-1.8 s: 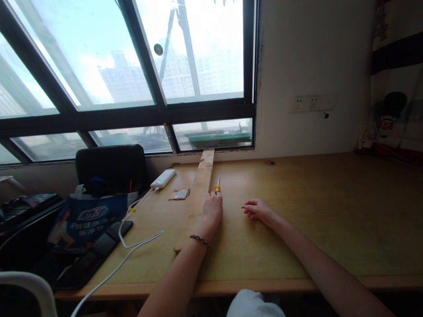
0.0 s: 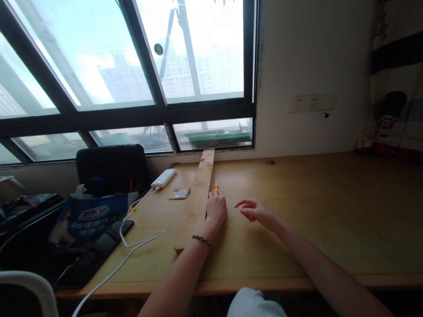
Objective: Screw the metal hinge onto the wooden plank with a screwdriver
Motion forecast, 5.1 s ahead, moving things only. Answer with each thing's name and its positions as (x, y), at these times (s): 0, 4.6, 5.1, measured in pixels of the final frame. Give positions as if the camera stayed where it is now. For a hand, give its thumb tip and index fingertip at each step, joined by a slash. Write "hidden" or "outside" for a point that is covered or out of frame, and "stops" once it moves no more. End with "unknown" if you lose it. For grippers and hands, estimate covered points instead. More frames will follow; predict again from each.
left hand: (222, 199)/(220, 193) (232, 203)/(230, 194) (246, 211)/(246, 201)

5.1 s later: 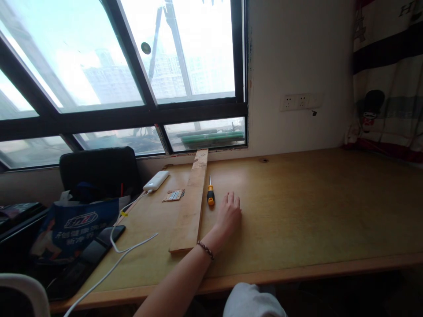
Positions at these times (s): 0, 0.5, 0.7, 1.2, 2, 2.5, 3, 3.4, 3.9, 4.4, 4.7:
left hand: (239, 209)/(240, 199) (237, 206)/(239, 208) (237, 201)/(241, 202) (245, 192)/(248, 197) (242, 194)/(246, 200) (242, 195)/(246, 200) (242, 194)/(246, 201) (242, 194)/(246, 201) (241, 195)/(244, 201) (219, 195)/(216, 189) (215, 196)/(214, 193)

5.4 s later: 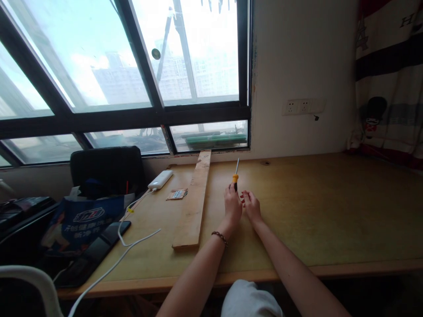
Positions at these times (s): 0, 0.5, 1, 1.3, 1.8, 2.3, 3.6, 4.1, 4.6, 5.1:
yellow and black screwdriver: (235, 180) (257, 185) (284, 193) (286, 196) (286, 197) (286, 197) (287, 201) stops
wooden plank: (196, 195) (196, 195) (196, 195) (196, 195) (196, 195) (196, 195) (196, 195) (195, 196) (210, 193) (243, 192)
left hand: (237, 193)/(236, 183) (252, 198)/(254, 191) (262, 209)/(262, 214) (262, 209)/(259, 214) stops
right hand: (245, 191)/(242, 194) (253, 189)/(253, 190) (284, 199)/(286, 198) (286, 203)/(289, 201) (287, 203)/(289, 202) (285, 200)/(291, 198) (199, 214)/(203, 202) (200, 218)/(202, 206) (220, 196)/(219, 199) (249, 192)/(248, 193)

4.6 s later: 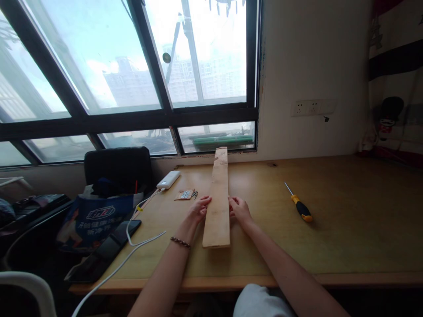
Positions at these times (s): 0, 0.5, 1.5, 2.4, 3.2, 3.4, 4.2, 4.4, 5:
wooden plank: (219, 194) (252, 194) stops
right hand: (229, 197)/(227, 200) (259, 193)/(257, 194) (257, 196)/(255, 198) (257, 196)/(255, 195) (261, 196)/(261, 195) stops

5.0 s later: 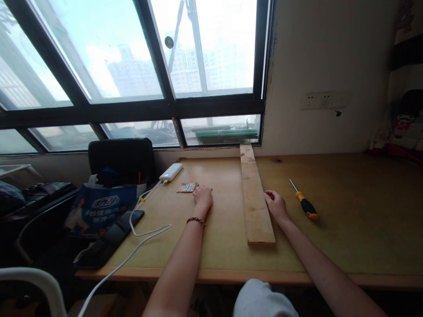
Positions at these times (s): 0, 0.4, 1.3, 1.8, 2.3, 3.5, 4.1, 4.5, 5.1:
small metal screw: (211, 189) (225, 185) (255, 198) (256, 199) (254, 198) (256, 197) (280, 195) (281, 194) hidden
left hand: (207, 190)/(207, 191) (225, 187)/(225, 188) (255, 201)/(250, 194) (257, 203)/(256, 202) (253, 198)/(251, 194) (257, 200)/(260, 199) (238, 191)/(241, 191) (206, 189)/(207, 186) (202, 191)/(196, 187)
right hand: (265, 193)/(264, 193) (268, 191)/(267, 189) (257, 199)/(256, 190) (257, 199)/(257, 191) (255, 200)/(257, 194) (258, 198)/(260, 189) (281, 195)/(282, 191) stops

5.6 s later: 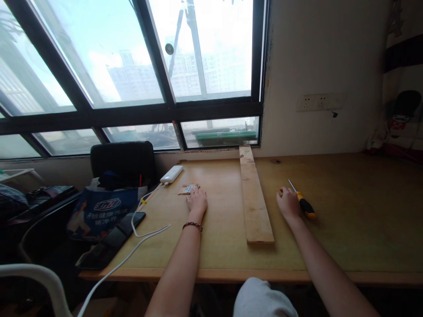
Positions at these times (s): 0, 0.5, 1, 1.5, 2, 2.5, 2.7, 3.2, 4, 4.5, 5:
small metal screw: (198, 186) (201, 187) (204, 188) (206, 190) (206, 190) (207, 189) (209, 192) (209, 192) (227, 183) (252, 195) (253, 194)
left hand: (204, 192)/(202, 189) (205, 192)/(203, 188) (205, 192)/(204, 189) (206, 193)/(205, 191) (205, 193)/(203, 189) (206, 193)/(206, 190) (205, 192)/(205, 192) (207, 193)/(205, 194) (226, 186)/(226, 187) (253, 199)/(253, 200) (254, 199)/(253, 199)
right hand: (278, 193)/(278, 191) (267, 197)/(262, 197) unknown

